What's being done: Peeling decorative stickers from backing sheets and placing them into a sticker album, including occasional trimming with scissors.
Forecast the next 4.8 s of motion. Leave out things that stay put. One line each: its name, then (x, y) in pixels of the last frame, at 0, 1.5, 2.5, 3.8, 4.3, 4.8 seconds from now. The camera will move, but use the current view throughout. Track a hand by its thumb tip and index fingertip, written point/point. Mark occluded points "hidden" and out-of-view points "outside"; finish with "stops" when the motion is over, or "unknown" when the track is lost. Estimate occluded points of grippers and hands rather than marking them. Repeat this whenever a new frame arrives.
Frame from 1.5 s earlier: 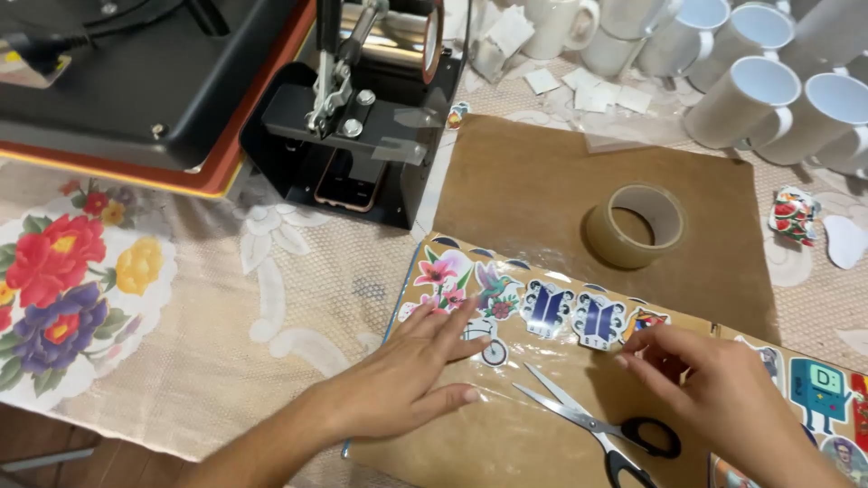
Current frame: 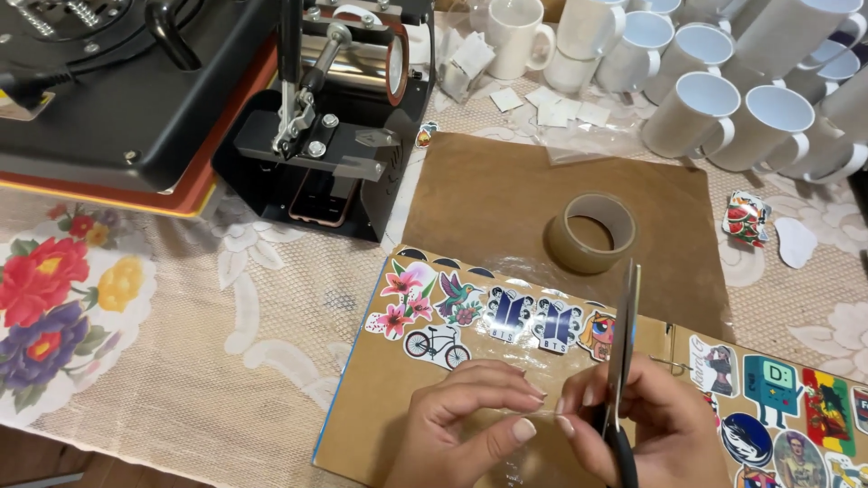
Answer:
black-handled scissors: (614, 407) (598, 430) (560, 431) (553, 436) stops
bicycle sticker: (795, 241) (795, 241) (795, 241) (689, 361) (597, 418) (601, 428)
left hand: (534, 426)/(536, 406) (524, 398)/(542, 377) (556, 473)/(547, 390) (550, 464)/(580, 422) (581, 451)/(603, 441) (583, 447)/(596, 434)
right hand: (557, 422)/(591, 409) (544, 450)/(580, 444) (581, 470)/(553, 412) (727, 450)/(714, 421) (629, 482)/(641, 448) outside/(635, 457)

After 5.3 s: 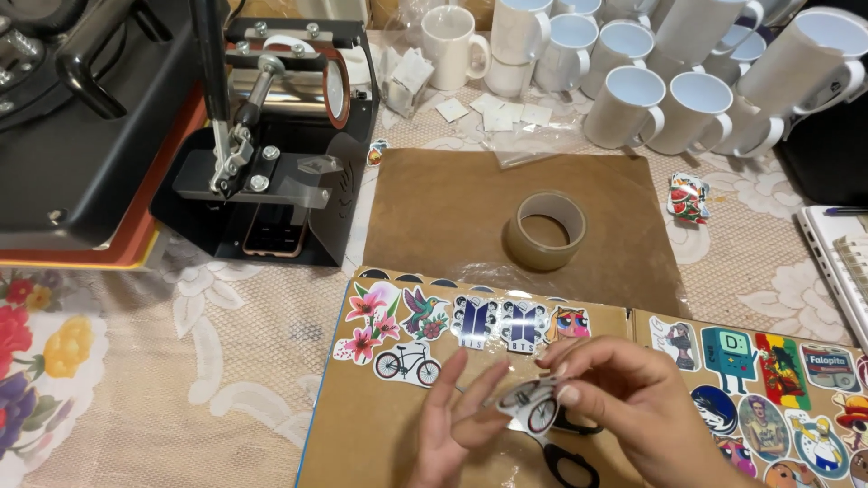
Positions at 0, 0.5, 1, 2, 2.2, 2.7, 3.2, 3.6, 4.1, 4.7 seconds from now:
black-handled scissors: (545, 436) (545, 436) (545, 436) (545, 436) (545, 436) (545, 436) (537, 442) (566, 425) (554, 441) (567, 433)
bicycle sticker: (532, 403) (480, 353) (481, 368) stops
left hand: (444, 402)/(463, 358) (480, 481)/(422, 379) (453, 456)/(466, 414) outside/(457, 380) outside/(454, 381) (487, 483)/(446, 375) (475, 410)/(477, 404) (480, 392)/(497, 374) (496, 395)/(505, 380) (484, 390)/(506, 366)
right hand: (560, 396)/(562, 381) (490, 338)/(492, 337) (493, 354)/(496, 352) (485, 372)/(496, 355) (483, 370)/(490, 338) (493, 359)/(502, 346) (559, 454)/(543, 424) (596, 467)/(570, 423) (577, 487)/(563, 458) (548, 477)/(558, 439)

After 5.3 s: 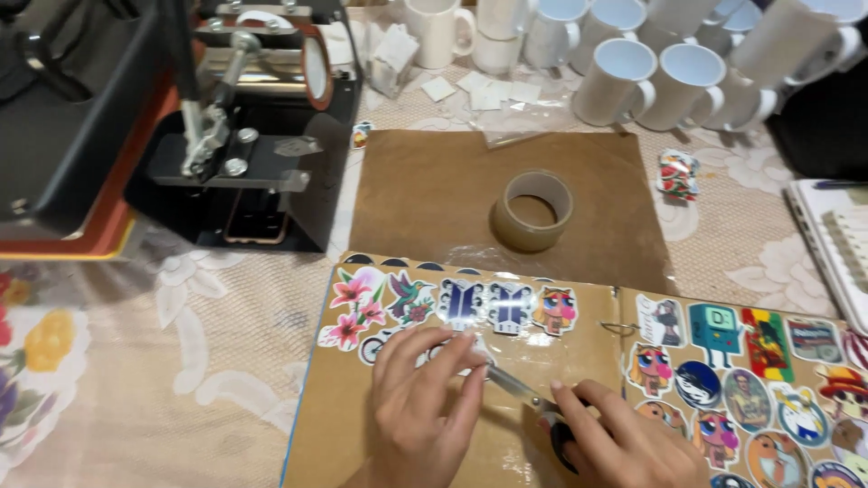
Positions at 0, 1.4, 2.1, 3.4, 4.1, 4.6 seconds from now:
black-handled scissors: (537, 403) (571, 411) stops
small stack of stickers: (677, 176) (686, 174) (578, 386) (624, 246) stops
rectangular barcode card sticker: hidden hidden (520, 389) (521, 447) (525, 452) (507, 398)
left hand: (480, 362)/(467, 337) (456, 362)/(422, 317) (473, 464)/(491, 432) (483, 483)/(513, 475) (501, 479)/(518, 456) (500, 414)/(410, 325)
right hand: (587, 417)/(564, 383) (703, 173)/(702, 150) (559, 384)/(543, 359) (553, 486)/(544, 468) (561, 484)/(552, 466) (548, 400)/(551, 384)

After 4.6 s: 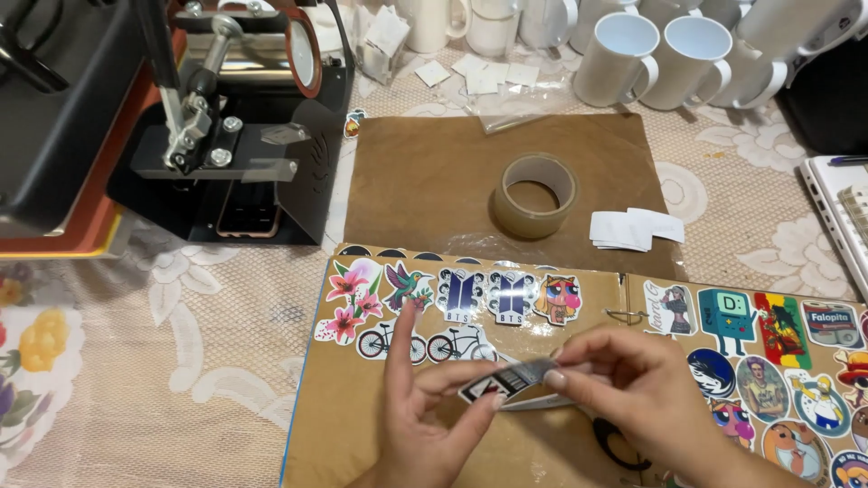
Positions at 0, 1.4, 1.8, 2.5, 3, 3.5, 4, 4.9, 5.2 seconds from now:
black-handled scissors: (586, 404) (584, 331) (422, 417) (348, 428) (378, 429) (369, 431) (507, 244) (511, 214) (511, 214)
rectangular barcode card sticker: (509, 381) (329, 396) (329, 388) (326, 381) (338, 378) (337, 376) (315, 390) (318, 372) (318, 372)
left hand: (502, 398)/(407, 308) (326, 373)/(349, 283) (328, 364)/(359, 281) (327, 357)/(357, 274) (324, 356)/(340, 275) (314, 394)/(301, 338) (308, 379)/(319, 323) (447, 418)/(471, 364) (523, 369)/(551, 333)
right hand: (552, 384)/(555, 366) (604, 338)/(578, 318) (366, 448)/(330, 425) (306, 416)/(308, 410) (362, 426)/(337, 402) (367, 429)/(337, 408) (503, 257)/(522, 255) (484, 379)/(475, 373) (611, 371)/(589, 357)

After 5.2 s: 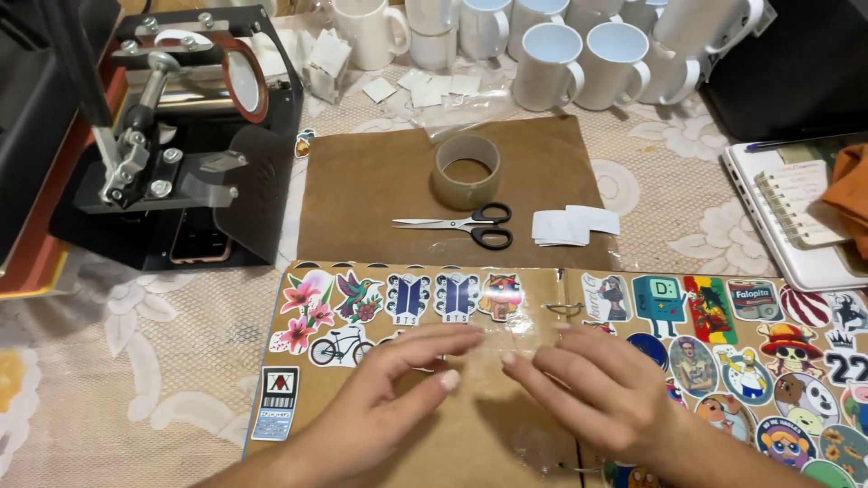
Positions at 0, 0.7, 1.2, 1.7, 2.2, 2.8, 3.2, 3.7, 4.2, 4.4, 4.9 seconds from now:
rectangular barcode card sticker: hidden hidden (560, 217) (532, 239) (456, 382) (440, 400) (433, 414) (437, 410) (453, 404) (438, 414) (394, 357)
left hand: (457, 376)/(484, 339) (560, 258)/(570, 242) (564, 229)/(562, 199) (517, 242)/(535, 240) (442, 378)/(486, 372) (431, 408)/(472, 386) (431, 417)/(474, 394) (435, 419)/(470, 391) (439, 414)/(474, 363) (404, 422)/(450, 314) (246, 471)/(257, 459)
right hand: (535, 371)/(515, 359) (592, 343)/(596, 323) (633, 344)/(633, 313) (584, 346)/(577, 297) (481, 424)/(475, 391) (484, 468)/(450, 397) outside/(440, 409) (495, 485)/(439, 406) (514, 379)/(477, 311) (471, 392)/(454, 384) (422, 343)/(411, 308)

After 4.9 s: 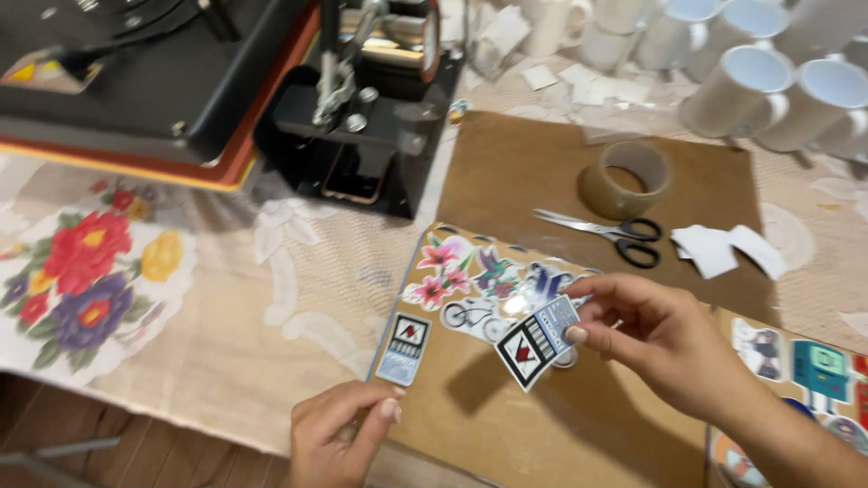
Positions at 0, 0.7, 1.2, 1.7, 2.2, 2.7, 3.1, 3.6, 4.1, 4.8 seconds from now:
rectangular barcode card sticker: (540, 342) (433, 368) (457, 356) (441, 361) (442, 362) (443, 381) (448, 367) (448, 367) (448, 367) hidden
strip of clear tape: (411, 142) (411, 142) (411, 142) (411, 142) (411, 142) (411, 142) (411, 142) (398, 129) (417, 154) (640, 377)
left hand: (391, 404)/(398, 396) (419, 369)/(404, 384) (433, 420)/(417, 384) (445, 474)/(437, 380) (448, 476)/(440, 383) (461, 412)/(475, 334) (460, 398)/(479, 332) (458, 392)/(474, 330) (457, 391)/(467, 316) (654, 372)/(644, 410)
right hand: (575, 336)/(566, 299) (456, 355)/(454, 331) (473, 336)/(474, 332) (453, 342)/(462, 350) (461, 344)/(469, 327) (540, 314)/(546, 314) (601, 314)/(603, 315) (412, 132)/(424, 148) (421, 163)/(429, 173) (683, 360)/(682, 363)

